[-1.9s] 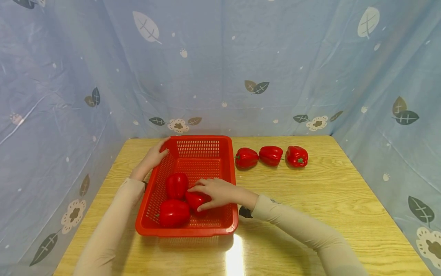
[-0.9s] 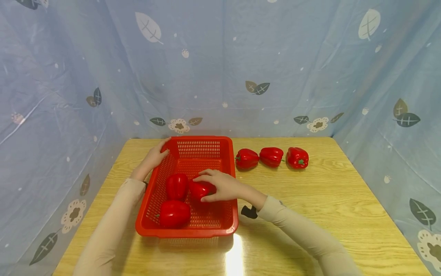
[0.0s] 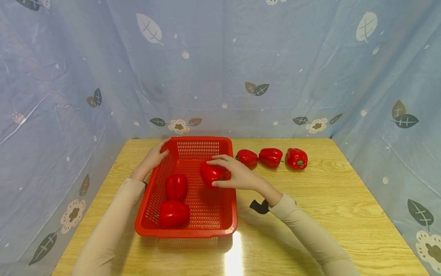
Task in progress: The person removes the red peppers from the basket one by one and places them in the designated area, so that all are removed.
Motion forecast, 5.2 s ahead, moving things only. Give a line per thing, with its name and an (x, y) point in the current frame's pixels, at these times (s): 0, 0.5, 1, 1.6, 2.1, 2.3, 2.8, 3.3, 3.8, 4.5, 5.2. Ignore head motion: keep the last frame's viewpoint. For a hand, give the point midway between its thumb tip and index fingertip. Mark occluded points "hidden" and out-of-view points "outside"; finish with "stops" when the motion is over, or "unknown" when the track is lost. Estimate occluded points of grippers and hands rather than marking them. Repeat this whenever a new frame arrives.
red bell pepper: (212, 173) (227, 165) (243, 165) (258, 169) (272, 175) (281, 181) (297, 183) (304, 184) stops
right hand: (210, 175) (227, 166) (242, 164) (257, 166) (271, 174) (281, 179) (297, 182) (305, 182) (306, 181) (298, 171) (277, 164)

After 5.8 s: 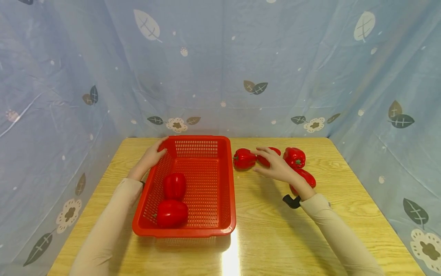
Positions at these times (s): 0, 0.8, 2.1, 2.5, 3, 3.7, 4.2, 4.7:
right hand: (254, 161) (233, 160) (194, 155) (185, 158) (175, 165) (168, 179) (168, 184) (169, 186)

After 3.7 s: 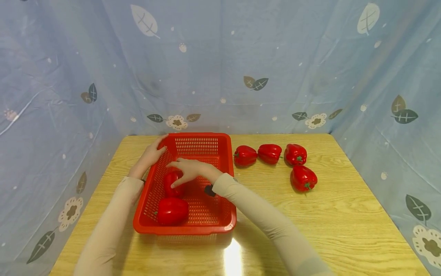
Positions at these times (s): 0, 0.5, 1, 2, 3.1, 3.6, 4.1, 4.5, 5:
red bell pepper: (174, 182) (173, 183) (173, 184) (174, 175) (188, 161) (197, 159) (206, 156) (214, 154) (224, 151)
right hand: (169, 178) (169, 182) (170, 184) (170, 175) (184, 159) (193, 157) (203, 153) (212, 150) (224, 147)

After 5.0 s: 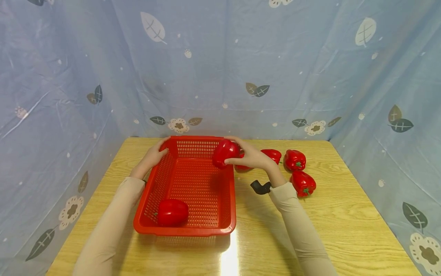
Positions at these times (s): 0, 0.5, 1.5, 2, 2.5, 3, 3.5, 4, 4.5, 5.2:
red bell pepper: (225, 154) (238, 151) (254, 163) (260, 169) (265, 175) (270, 176) (273, 178) stops
right hand: (225, 150) (239, 149) (257, 161) (261, 167) (265, 172) (268, 175) (272, 176) (274, 175) (274, 171) (272, 159)

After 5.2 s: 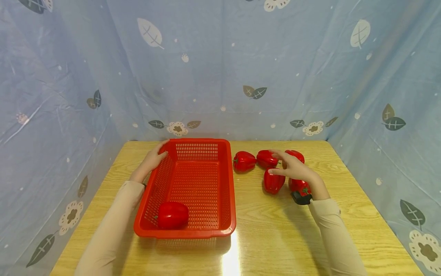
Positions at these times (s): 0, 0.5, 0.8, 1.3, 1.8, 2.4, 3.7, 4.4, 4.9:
right hand: (271, 161) (258, 155) (248, 154) (236, 155) (218, 161) (195, 172) (166, 208) (164, 214) (165, 218)

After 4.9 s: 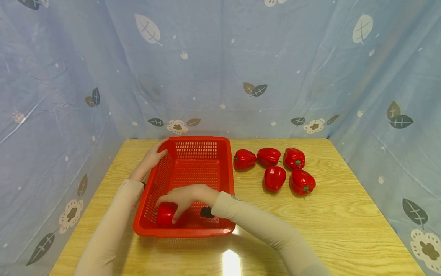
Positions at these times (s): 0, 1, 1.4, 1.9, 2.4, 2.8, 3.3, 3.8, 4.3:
red bell pepper: (170, 214) (173, 202) (179, 194) (189, 183) (204, 173) (218, 166) (239, 165) (249, 168) (248, 177)
right hand: (164, 217) (168, 204) (174, 196) (185, 183) (203, 171) (219, 164) (240, 160) (250, 164) (248, 173)

